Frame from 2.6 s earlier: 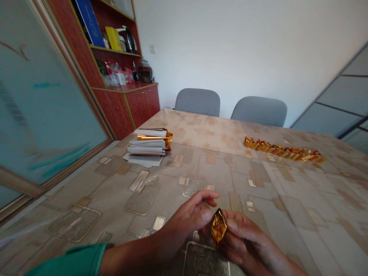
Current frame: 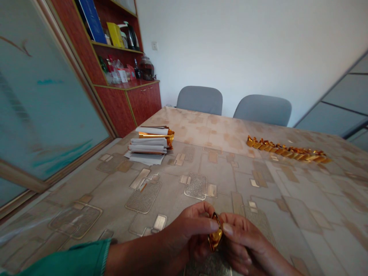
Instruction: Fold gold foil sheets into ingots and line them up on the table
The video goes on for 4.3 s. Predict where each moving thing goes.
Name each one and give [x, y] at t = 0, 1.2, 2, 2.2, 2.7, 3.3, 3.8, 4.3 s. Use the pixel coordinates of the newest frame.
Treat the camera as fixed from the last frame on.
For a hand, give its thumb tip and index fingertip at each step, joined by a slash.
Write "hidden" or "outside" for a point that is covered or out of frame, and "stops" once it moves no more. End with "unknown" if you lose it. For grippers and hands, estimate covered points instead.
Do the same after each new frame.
folded gold foil ingot: [216, 232] [224, 233] [222, 224] [221, 226] [226, 228] [222, 234] [219, 236] [219, 238]
left hand: [221, 227]/[214, 222] [221, 252]/[223, 210] [216, 219]/[221, 204] [214, 218]/[219, 204] [219, 223]/[225, 212] [216, 222]/[216, 210] [220, 226]/[217, 216] [223, 224]/[218, 220]
right hand: [225, 226]/[236, 252] [236, 227]/[223, 249] [232, 224]/[236, 254] [234, 231]/[227, 241] [235, 218]/[246, 260] [230, 222]/[244, 266] [227, 224]/[239, 270] [226, 224]/[246, 272]

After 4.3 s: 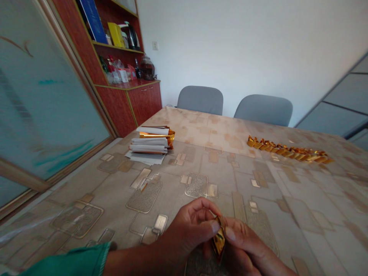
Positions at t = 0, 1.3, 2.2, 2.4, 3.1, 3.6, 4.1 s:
folded gold foil ingot: [219, 238] [223, 223] [228, 239] [228, 237] [227, 236] [224, 233] [216, 207]
left hand: [224, 224]/[218, 220] [218, 219]/[219, 208] [224, 229]/[221, 224] [224, 230]/[221, 224] [223, 222]/[219, 218] [222, 219]/[219, 215] [212, 200]/[209, 195]
right hand: [226, 224]/[246, 272] [233, 213]/[229, 242] [218, 224]/[219, 240] [217, 222]/[217, 238] [218, 223]/[211, 233] [219, 222]/[210, 231] unknown

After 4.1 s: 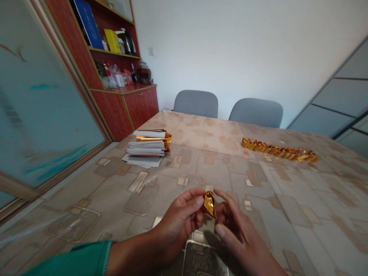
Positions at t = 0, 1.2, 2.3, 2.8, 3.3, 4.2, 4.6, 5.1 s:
folded gold foil ingot: [209, 204] [236, 154] [239, 142] stops
gold foil sheet with white back: hidden hidden hidden hidden [149, 134] [155, 130] [213, 202] [222, 204]
left hand: [207, 199]/[205, 195] [209, 222]/[211, 206] [207, 227]/[211, 213] [166, 143]/[174, 142] [144, 136]/[137, 144] [147, 129]/[145, 128] [208, 238]/[224, 234] [199, 221]/[212, 220]

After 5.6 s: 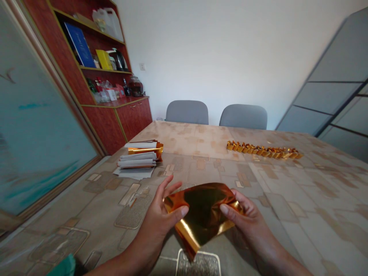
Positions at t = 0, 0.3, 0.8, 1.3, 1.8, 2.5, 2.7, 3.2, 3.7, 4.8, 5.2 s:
gold foil sheet with white back: [202, 213] [209, 214] [203, 229] [201, 225] [205, 221] stops
left hand: [188, 203]/[174, 178] [192, 221]/[201, 210] [185, 235]/[196, 229] [186, 239]/[186, 243] [183, 221]/[193, 200] [203, 253]/[216, 230] [201, 252]/[215, 232] [200, 251]/[215, 233] [208, 273]/[215, 234] outside/[208, 234] outside/[193, 236]
right hand: [221, 205]/[219, 202] [220, 207]/[219, 199] [213, 229]/[213, 233] [227, 247]/[222, 250] [220, 214]/[225, 222] [221, 209]/[226, 218] [221, 210]/[227, 217] [220, 207]/[226, 218] [220, 207]/[227, 217] outside/[215, 234] [233, 268]/[222, 235]

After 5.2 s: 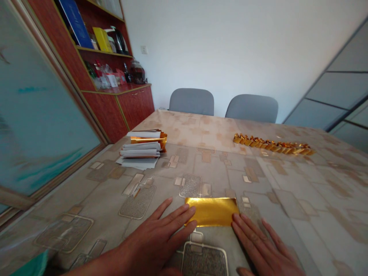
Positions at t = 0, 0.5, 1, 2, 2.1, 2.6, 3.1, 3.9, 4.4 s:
gold foil sheet with white back: [212, 212] [212, 210] [212, 211] [214, 203] [214, 203] [216, 201] stops
left hand: outside/[199, 228] outside/[203, 226] [190, 259]/[203, 226] [191, 240]/[201, 232] [189, 239]/[197, 235] [205, 238]/[197, 224] [197, 232]/[194, 229] [197, 216]/[197, 219] [199, 223]/[197, 225]
right hand: [240, 262]/[229, 229] [207, 255]/[206, 227] [255, 243]/[245, 233] [205, 228]/[207, 236] [207, 227]/[207, 233] [202, 228]/[203, 226] [203, 222]/[205, 231] [204, 224]/[202, 230] [204, 226]/[203, 229]

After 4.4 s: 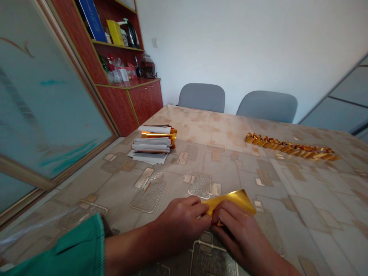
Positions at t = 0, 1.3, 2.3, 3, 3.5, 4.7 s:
gold foil sheet with white back: [227, 201] [230, 199] [230, 200] [229, 201] [227, 200] [218, 204]
left hand: [209, 223]/[206, 225] [206, 223]/[216, 215] [192, 217]/[211, 210] [203, 226]/[215, 216] [206, 234]/[220, 214] [213, 210]/[210, 204]
right hand: [213, 226]/[213, 230] [219, 204]/[222, 215] [219, 207]/[216, 209] [218, 207]/[214, 205] [222, 211]/[213, 207] [228, 227]/[225, 226]

